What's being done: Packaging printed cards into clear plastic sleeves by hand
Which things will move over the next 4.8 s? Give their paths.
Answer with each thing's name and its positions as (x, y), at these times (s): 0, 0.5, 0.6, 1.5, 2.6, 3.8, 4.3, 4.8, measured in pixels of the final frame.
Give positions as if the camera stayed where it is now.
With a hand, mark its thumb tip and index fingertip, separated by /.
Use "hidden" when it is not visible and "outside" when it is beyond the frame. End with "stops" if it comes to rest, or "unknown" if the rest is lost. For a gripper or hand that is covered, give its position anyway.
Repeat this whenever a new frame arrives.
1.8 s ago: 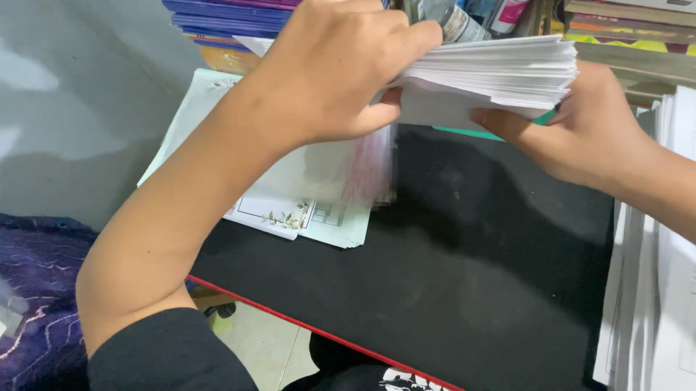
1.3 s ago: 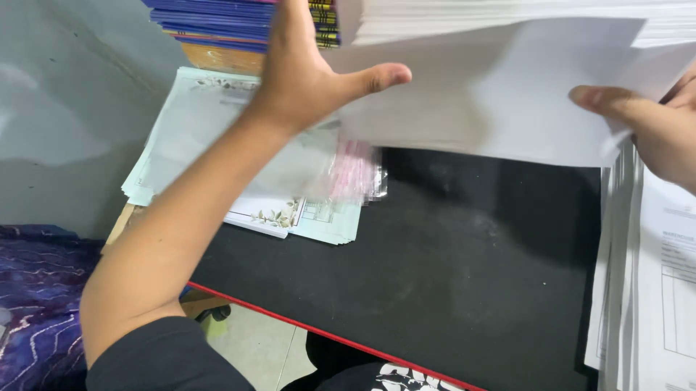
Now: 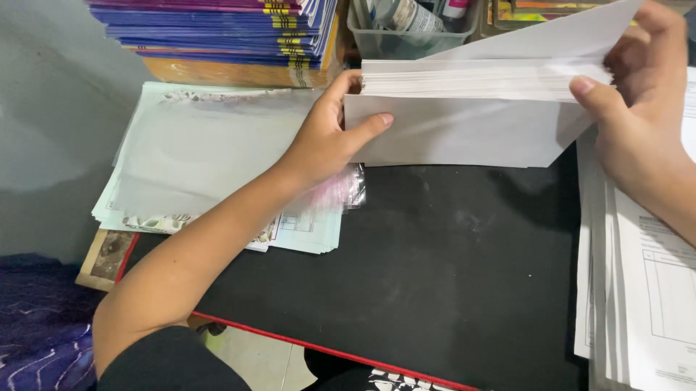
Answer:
stack of white envelopes: (473, 111) (465, 123) (468, 123) (466, 127) (473, 112) (461, 111) stops
left hand: (389, 114)/(383, 81) (401, 137)/(382, 89) (407, 146)/(375, 86) (399, 143)/(366, 76) (400, 131)/(377, 95) (403, 128)/(378, 82) (397, 125)/(376, 76) (403, 128)/(355, 61)
right hand: (579, 79)/(621, 11) (526, 110)/(538, 63) (526, 113)/(546, 80) (517, 125)/(521, 81) (554, 85)/(593, 18) (526, 110)/(550, 46) (530, 108)/(550, 58) (531, 108)/(555, 60)

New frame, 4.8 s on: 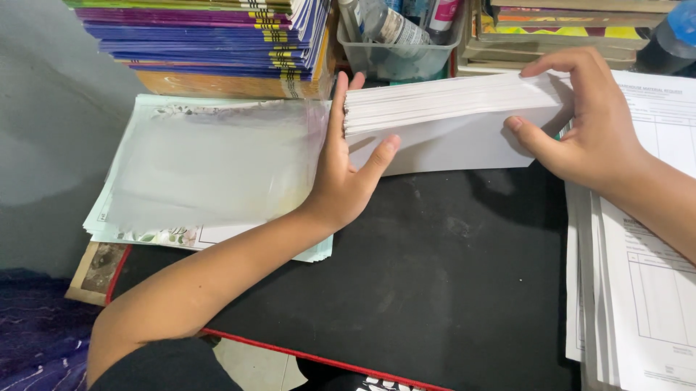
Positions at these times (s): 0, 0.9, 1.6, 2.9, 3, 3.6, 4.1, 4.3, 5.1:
stack of white envelopes: (448, 123) (447, 124) (450, 124) (447, 124) (448, 124) (448, 124) (444, 129) (446, 149) (462, 101)
left hand: (391, 139)/(343, 75) (386, 138)/(375, 110) (357, 117)/(376, 110) (388, 135)/(371, 100) (388, 136)/(371, 98) (387, 137)/(374, 105) (386, 138)/(375, 111) (389, 176)/(379, 145) (365, 138)/(364, 74)
right hand: (515, 118)/(535, 73) (511, 123)/(526, 73) (534, 100)/(527, 71) (523, 115)/(529, 74) (521, 116)/(530, 76) (514, 119)/(527, 71) (501, 136)/(489, 66) (505, 173)/(469, 110) (495, 107)/(507, 89)

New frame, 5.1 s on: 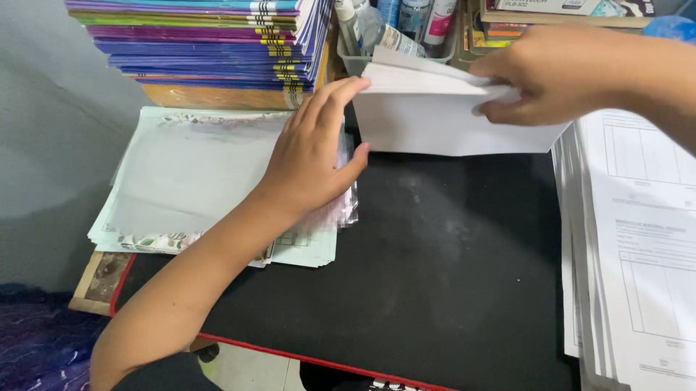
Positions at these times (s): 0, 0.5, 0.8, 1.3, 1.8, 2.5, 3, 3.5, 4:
stack of white envelopes: (457, 109) (454, 104) (459, 104) (463, 97) (472, 87) stops
bundle of clear plastic sleeves: (223, 174) (223, 174) (223, 174) (223, 174) (223, 174) (223, 174) (243, 175) stops
left hand: (365, 144)/(365, 85) (378, 141)/(400, 92) (421, 116)/(437, 42) (404, 126)/(454, 37) (408, 117)/(451, 26) (368, 178)/(366, 123) (286, 165)/(261, 114) (280, 162)/(259, 121) (291, 166)/(257, 121)
right hand: (488, 115)/(499, 98) (472, 119)/(475, 65) (485, 112)/(461, 53) (477, 116)/(468, 31) (493, 124)/(464, 41) (490, 193)/(467, 109) (387, 226)/(376, 209) (379, 210)/(369, 200) (376, 208)/(370, 201)

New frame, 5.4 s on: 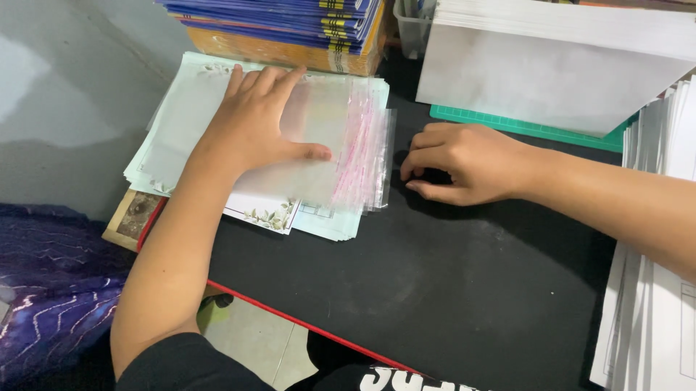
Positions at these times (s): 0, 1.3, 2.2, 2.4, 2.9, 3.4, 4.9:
bundle of clear plastic sleeves: (277, 143) (274, 149) (258, 144) (257, 140) (256, 136) (250, 133) (326, 160)
left hand: (332, 158)/(303, 66) (334, 162)/(302, 83) (351, 220)/(382, 132) (348, 195)/(381, 136) (350, 186)/(348, 165) (326, 157)/(355, 97) (417, 242)/(453, 226)
right hand: (412, 188)/(404, 180) (415, 189)/(405, 182) (410, 188)/(405, 180) (412, 187)/(404, 180) (412, 187)/(405, 180) (412, 187)/(405, 182) (419, 160)/(412, 157)

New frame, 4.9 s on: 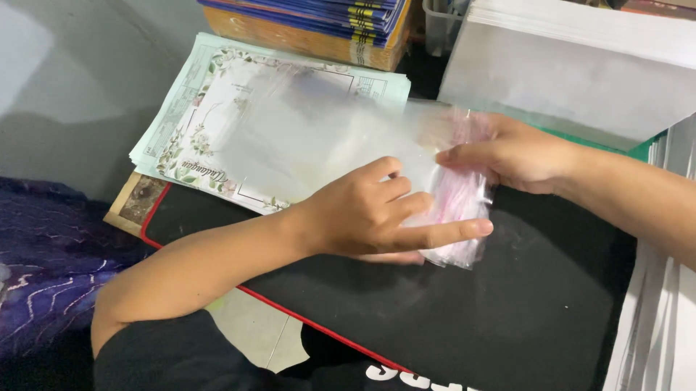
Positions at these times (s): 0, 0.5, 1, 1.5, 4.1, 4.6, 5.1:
bundle of clear plastic sleeves: (348, 152) (373, 204) (382, 245) (381, 246) (142, 59) (260, 110) (266, 116)
stack of floral invitation cards: (250, 133) (250, 133) (260, 125) (258, 126) hidden hidden (25, 183)
left hand: (433, 243)/(479, 230) (243, 65)/(217, 21) (266, 106)/(214, 106) (263, 98)/(203, 76) unknown
right hand: (440, 158)/(433, 155) (447, 171)/(477, 182) (449, 195)/(444, 206) (447, 194)/(433, 206) (293, 36)/(304, 40) (344, 92)/(351, 100) (340, 83)/(339, 82)

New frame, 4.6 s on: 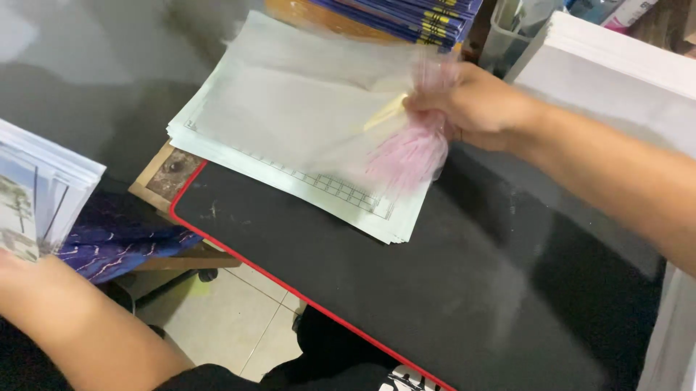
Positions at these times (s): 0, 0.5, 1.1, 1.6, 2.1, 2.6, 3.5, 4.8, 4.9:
bundle of clear plastic sleeves: (321, 109) (332, 115) (366, 112) stops
stack of floral invitation cards: hidden (76, 157) (251, 130) (273, 140) (579, 174) (671, 168) (642, 188) (641, 156) (640, 148)
right hand: (407, 103)/(414, 112) (410, 94)/(405, 92) (597, 294)/(606, 267) (639, 327)/(640, 292) outside outside (674, 215)/(674, 232) (683, 194)/(693, 194) (684, 199)/outside

